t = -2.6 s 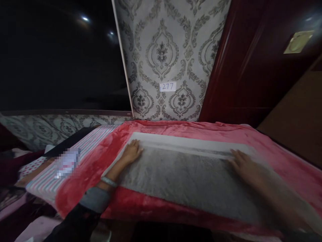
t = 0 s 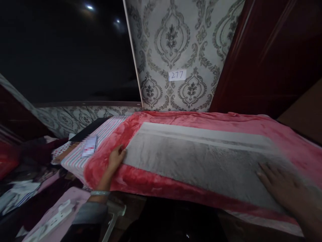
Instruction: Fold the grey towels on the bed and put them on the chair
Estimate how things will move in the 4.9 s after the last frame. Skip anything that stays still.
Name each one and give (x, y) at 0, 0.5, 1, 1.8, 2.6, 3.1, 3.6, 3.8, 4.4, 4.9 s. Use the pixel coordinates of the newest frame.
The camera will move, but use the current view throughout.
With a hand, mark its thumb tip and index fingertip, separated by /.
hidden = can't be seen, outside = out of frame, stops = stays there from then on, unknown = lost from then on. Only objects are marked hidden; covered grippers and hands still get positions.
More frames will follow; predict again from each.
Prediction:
grey towel: (199, 159) (197, 159) (216, 161) (220, 159) (223, 158) (224, 160) (227, 160) stops
left hand: (125, 149)/(123, 145) (127, 152)/(128, 149) (162, 128)/(163, 129) (198, 163)/(203, 157) (212, 179)/(220, 171) (220, 179)/(224, 172) (187, 167)/(187, 156) (184, 168)/(183, 157) (182, 168)/(180, 156) (177, 177)/(179, 157)

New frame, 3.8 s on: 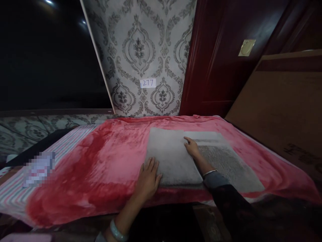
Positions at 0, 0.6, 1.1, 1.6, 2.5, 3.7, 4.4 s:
grey towel: (195, 158) (193, 158) (193, 157) (193, 158) (191, 160) (187, 154) hidden
left hand: (159, 175)/(158, 163) (157, 175)/(154, 163) (152, 185)/(153, 164) (142, 182)/(152, 166) (160, 142)/(157, 134) (181, 170)/(185, 157) (186, 178)/(192, 167)
right hand: (185, 144)/(182, 138) (185, 145)/(185, 139) (186, 155)/(187, 146) (188, 159)/(188, 149) (173, 153)/(174, 144) (239, 160)/(240, 159) unknown

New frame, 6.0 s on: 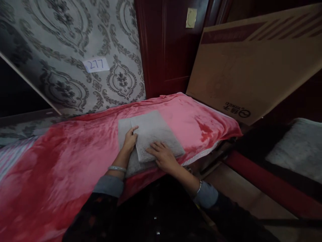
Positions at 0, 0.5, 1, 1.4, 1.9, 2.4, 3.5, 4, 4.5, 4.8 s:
left hand: (137, 136)/(138, 127) (137, 136)/(138, 127) (139, 138)/(139, 128) (145, 133)/(146, 126) (144, 125)/(143, 119) (152, 122)/(152, 117) (150, 119)/(150, 114) (145, 131)/(144, 124) unknown
right hand: (157, 160)/(145, 150) (159, 150)/(153, 144) (166, 149)/(161, 146) (144, 166)/(137, 155) (143, 169)/(135, 157) (145, 158)/(139, 152) (148, 162)/(138, 153) (148, 161)/(140, 154) (148, 160)/(140, 153) (152, 172)/(143, 157)

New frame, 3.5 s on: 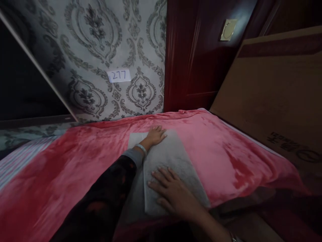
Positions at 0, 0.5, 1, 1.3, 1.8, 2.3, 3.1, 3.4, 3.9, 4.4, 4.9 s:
grey towel: (161, 171) (161, 171) (161, 171) (158, 184) (158, 178) (152, 189) (118, 206) (118, 197) (154, 177) (154, 179) (153, 181)
left hand: (166, 136)/(167, 130) (158, 152)/(159, 141) unknown
right hand: (157, 202)/(146, 184) (157, 200)/(148, 185) (157, 199)/(149, 184) (161, 218)/(152, 192) (168, 217)/(158, 198) (200, 176)/(195, 165) (151, 153)/(151, 150) (158, 147)/(158, 142) (185, 158)/(185, 152) (179, 150)/(178, 147) (180, 149)/(181, 148)

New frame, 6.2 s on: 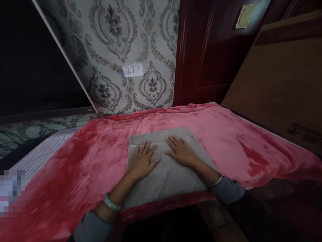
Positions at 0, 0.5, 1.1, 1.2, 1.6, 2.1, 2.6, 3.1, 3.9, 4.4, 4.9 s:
left hand: (158, 159)/(156, 146) (142, 156)/(138, 144) (147, 162)/(144, 147) (151, 170)/(149, 154) (152, 174)/(147, 159) (142, 193)/(141, 175) (133, 202)/(141, 184) (134, 195)/(137, 180) (149, 165)/(146, 152) stops
right hand: (167, 151)/(166, 140) (182, 146)/(183, 136) (167, 160)/(166, 147) (161, 169)/(159, 155) (192, 164)/(192, 151) (198, 169)/(196, 156) (170, 195)/(166, 173) (208, 176)/(203, 159) (185, 152)/(184, 143) (183, 151)/(184, 141) (168, 154)/(168, 143)

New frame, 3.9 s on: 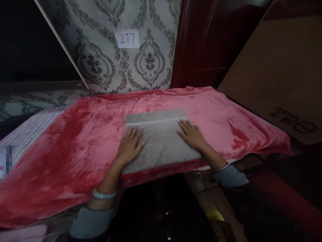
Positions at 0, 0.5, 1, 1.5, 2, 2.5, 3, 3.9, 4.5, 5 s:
grey towel: (159, 140) (159, 140) (159, 140) (159, 140) (159, 140) (159, 140) (159, 140) (160, 141) (158, 87) (155, 137)
left hand: (144, 141)/(141, 130) (143, 141)/(141, 130) (142, 142)/(139, 130) (136, 139)/(137, 130) (130, 148)/(133, 137) (129, 148)/(132, 136) (127, 148)/(131, 136) (130, 126)/(126, 123) (113, 95)/(109, 86) (114, 144)/(123, 141)
right hand: (178, 131)/(178, 123) (176, 130)/(178, 121) (163, 132)/(163, 123) (179, 129)/(180, 122) (133, 157)/(131, 143) (136, 142)/(133, 131) (171, 128)/(171, 119) (182, 120)/(181, 119) (196, 89)/(198, 84) (195, 133)/(188, 133)

